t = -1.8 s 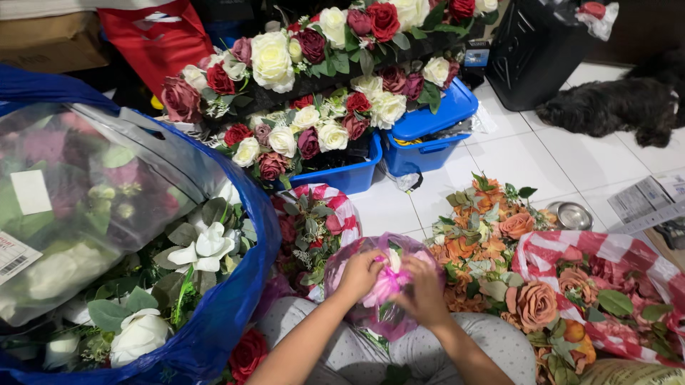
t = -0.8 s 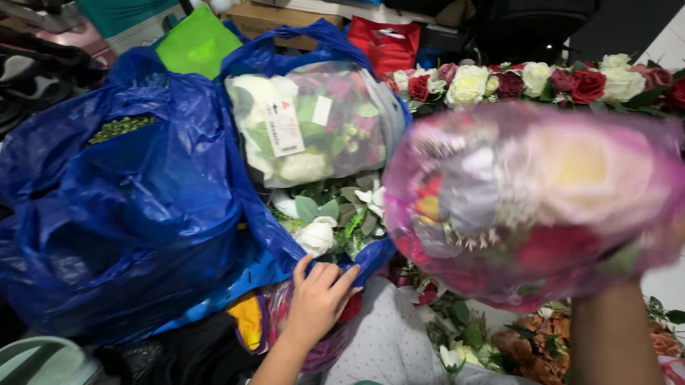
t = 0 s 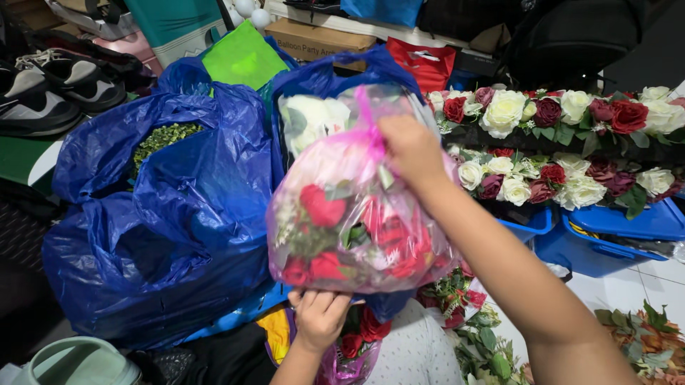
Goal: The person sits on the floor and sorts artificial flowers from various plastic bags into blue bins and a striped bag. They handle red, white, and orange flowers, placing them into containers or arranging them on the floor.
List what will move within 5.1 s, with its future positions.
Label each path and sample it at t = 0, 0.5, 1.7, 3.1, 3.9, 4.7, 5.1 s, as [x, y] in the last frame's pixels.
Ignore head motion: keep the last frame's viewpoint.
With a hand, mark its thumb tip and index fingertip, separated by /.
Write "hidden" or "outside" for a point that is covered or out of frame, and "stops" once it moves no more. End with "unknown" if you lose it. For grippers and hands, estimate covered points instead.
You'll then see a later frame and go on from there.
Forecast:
knotted pink plastic bag of flowers: [362, 214] [368, 210] [374, 202] [358, 183] [364, 189] [373, 119] [357, 54]
large blue plastic bag of flowers: [332, 139] [334, 143] [349, 161] [350, 177] [353, 172] [355, 176] [353, 156]
left hand: [350, 299]/[351, 286] [361, 294]/[359, 286] [372, 258]/[355, 251] [391, 235]/[380, 224] [390, 282]/[378, 211] [403, 258]/[378, 217] [388, 197]/[358, 150]
right hand: [380, 141]/[383, 131] [340, 282]/[314, 221] [468, 229]/[483, 192] [410, 246]/[429, 203] [394, 260]/[397, 249] [419, 150]/[425, 136] [366, 174]/[350, 120]

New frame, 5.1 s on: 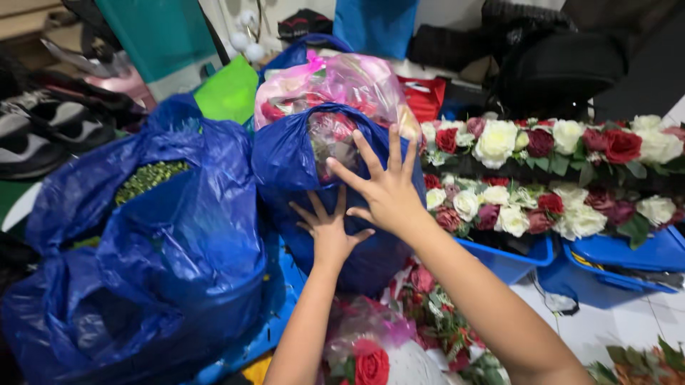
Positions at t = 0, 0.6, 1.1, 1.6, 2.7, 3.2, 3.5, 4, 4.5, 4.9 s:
knotted pink plastic bag of flowers: [337, 94] [340, 48] [364, 46] [361, 57] hidden hidden hidden hidden hidden hidden
large blue plastic bag of flowers: [337, 192] [341, 176] [338, 153] [333, 152] [320, 176] [320, 176] [320, 176] [320, 176] [327, 165] [325, 170]
open pink plastic bag of red roses: [364, 344] [364, 344] [364, 344] [364, 344] [332, 372] [318, 365] [310, 365] [327, 344] [337, 345] [342, 353]
left hand: [376, 234]/[344, 186] [387, 285]/[355, 235] [347, 241]/[338, 188] [350, 240]/[333, 192] [332, 359]/[318, 316] [264, 364]/[267, 353] [265, 326]/[270, 330] [266, 294]/[271, 294] [358, 259]/[353, 210] [350, 240]/[348, 190]
right hand: [348, 213]/[327, 161] [336, 130]/[334, 72] [346, 111]/[363, 73] [339, 137]/[356, 91] [384, 344]/[387, 299] [390, 297]/[388, 306] [368, 322]/[377, 290] [400, 274]/[392, 276] [383, 303]/[381, 299] [386, 284]/[382, 285]

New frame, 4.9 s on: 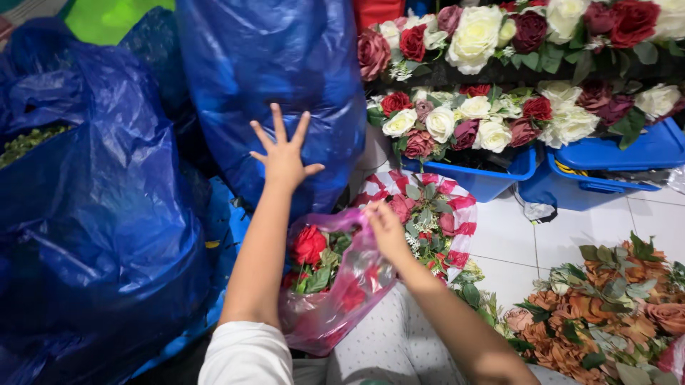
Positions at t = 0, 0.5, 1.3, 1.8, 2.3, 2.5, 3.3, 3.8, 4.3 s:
open pink plastic bag of red roses: [334, 280] [324, 259] [322, 254] [303, 250] [310, 262] [305, 256] [319, 267] stops
red and yellow flower sprig: hidden hidden hidden hidden hidden hidden hidden [412, 239] [308, 240]
left hand: [322, 174]/[310, 117] [313, 188]/[295, 141] [241, 274]/[232, 272] [228, 306]/[222, 307] [260, 344]/[237, 347] [268, 350]/[249, 349] [382, 298]/[376, 289] [286, 254]/[294, 227] [264, 252]/[274, 209]
right hand: [367, 214]/[363, 215] [344, 157]/[342, 158] [377, 175]/[364, 156] [337, 157]/[329, 118] [321, 314]/[367, 244] [309, 297]/[332, 237] [439, 272]/[437, 268] [453, 240]/[443, 228] [308, 278]/[307, 275]

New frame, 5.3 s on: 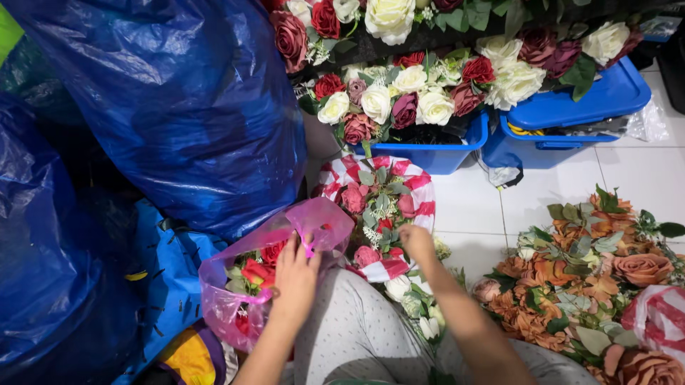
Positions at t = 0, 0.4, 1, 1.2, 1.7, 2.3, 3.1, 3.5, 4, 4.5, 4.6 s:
open pink plastic bag of red roses: [270, 273] [275, 271] [288, 268] [293, 265] [276, 266] [277, 268] [286, 260] [286, 259] [275, 266] [271, 263] [271, 262]
red-and-white striped bag of pink flowers and leaves: [378, 214] [378, 214] [378, 214] [378, 214] [378, 214] [378, 214] [378, 214] [378, 214] [378, 212] [439, 221] [455, 222]
red rose sprig with leaves: hidden hidden [397, 230] [309, 252] [280, 251] [280, 251] hidden hidden hidden hidden hidden
red flower sprig with gray-green leaves: [383, 228] [383, 228] hidden hidden hidden [367, 218] [302, 263] stops
left hand: [316, 267]/[317, 241] [323, 270]/[332, 254] [346, 299]/[354, 273] [346, 305]/[353, 284] [299, 305]/[318, 260] [297, 298]/[312, 255] [346, 296]/[354, 279] [329, 299]/[341, 265] [324, 296]/[343, 261] [321, 291]/[332, 262] [322, 291]/[332, 262]
right hand: [402, 235]/[398, 227] [395, 238]/[392, 230] [418, 225]/[418, 213] [338, 262]/[325, 259] [382, 208]/[370, 201] [371, 220]/[372, 219] [338, 262]/[332, 253] [362, 237]/[357, 238] [427, 199]/[427, 193] [536, 227]/[533, 214] [546, 233]/[547, 220]

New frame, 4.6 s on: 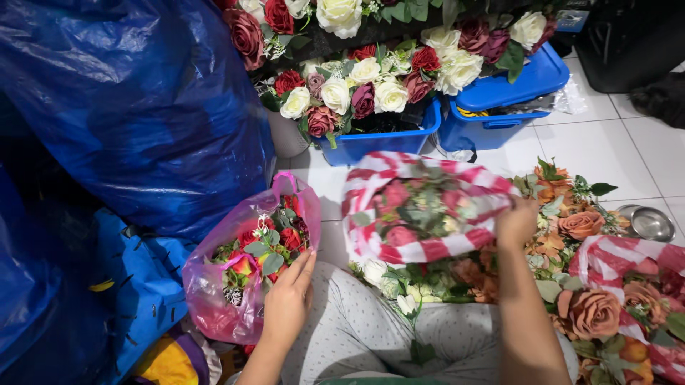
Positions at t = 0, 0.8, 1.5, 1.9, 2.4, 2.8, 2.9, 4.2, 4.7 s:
open pink plastic bag of red roses: [252, 265] [274, 256] [312, 200] [308, 201] [306, 200] [310, 205] stops
red-and-white striped bag of pink flowers and leaves: [426, 209] [437, 201] [437, 201] [437, 201] [433, 210] [434, 207] [440, 204] [435, 199] [435, 199]
small red rose with green leaves: [418, 262] [418, 262] [418, 262] [418, 262] [418, 262] [418, 262] [418, 262] [402, 251] [300, 196]
left hand: [305, 284]/[312, 253] [331, 282]/[344, 252] [313, 239]/[325, 213] [300, 264]/[294, 236] [310, 260]/[304, 244] [388, 281]/[398, 276] [387, 263]/[396, 254] [391, 260]/[389, 249] [288, 206]/[286, 206]
right hand: [507, 208]/[506, 195] [315, 195]/[308, 194] [354, 140]/[347, 134] [363, 148]/[355, 139] [442, 266]/[428, 244] [442, 230]/[437, 224] [448, 228]/[442, 220] [406, 244]/[415, 240] [400, 251]/[399, 244]

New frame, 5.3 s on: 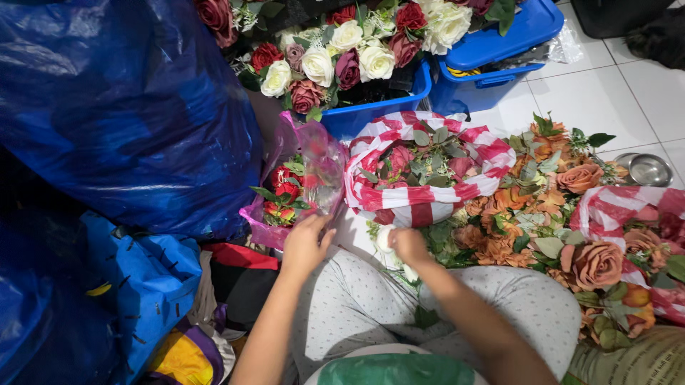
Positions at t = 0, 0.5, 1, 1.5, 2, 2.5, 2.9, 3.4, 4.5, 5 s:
large blue plastic bag of flowers: [134, 118] [134, 118] [134, 118] [134, 118] [134, 118] [134, 118] [162, 108] [167, 113] [182, 130] [180, 129]
white rose with green sprig: [387, 241] [375, 204] [322, 189] [347, 189] [341, 179] [290, 114] outside outside outside outside
left hand: [333, 232]/[330, 217] [358, 222]/[354, 208] [308, 203]/[307, 194] [334, 212]/[337, 207] [330, 201]/[334, 198] [274, 136]/[270, 128] outside outside outside outside
right hand: [390, 243]/[388, 242] [387, 206]/[390, 203] [342, 192]/[340, 178] [405, 239]/[400, 227] [420, 220]/[421, 217] [297, 130]/[289, 86] outside outside outside outside

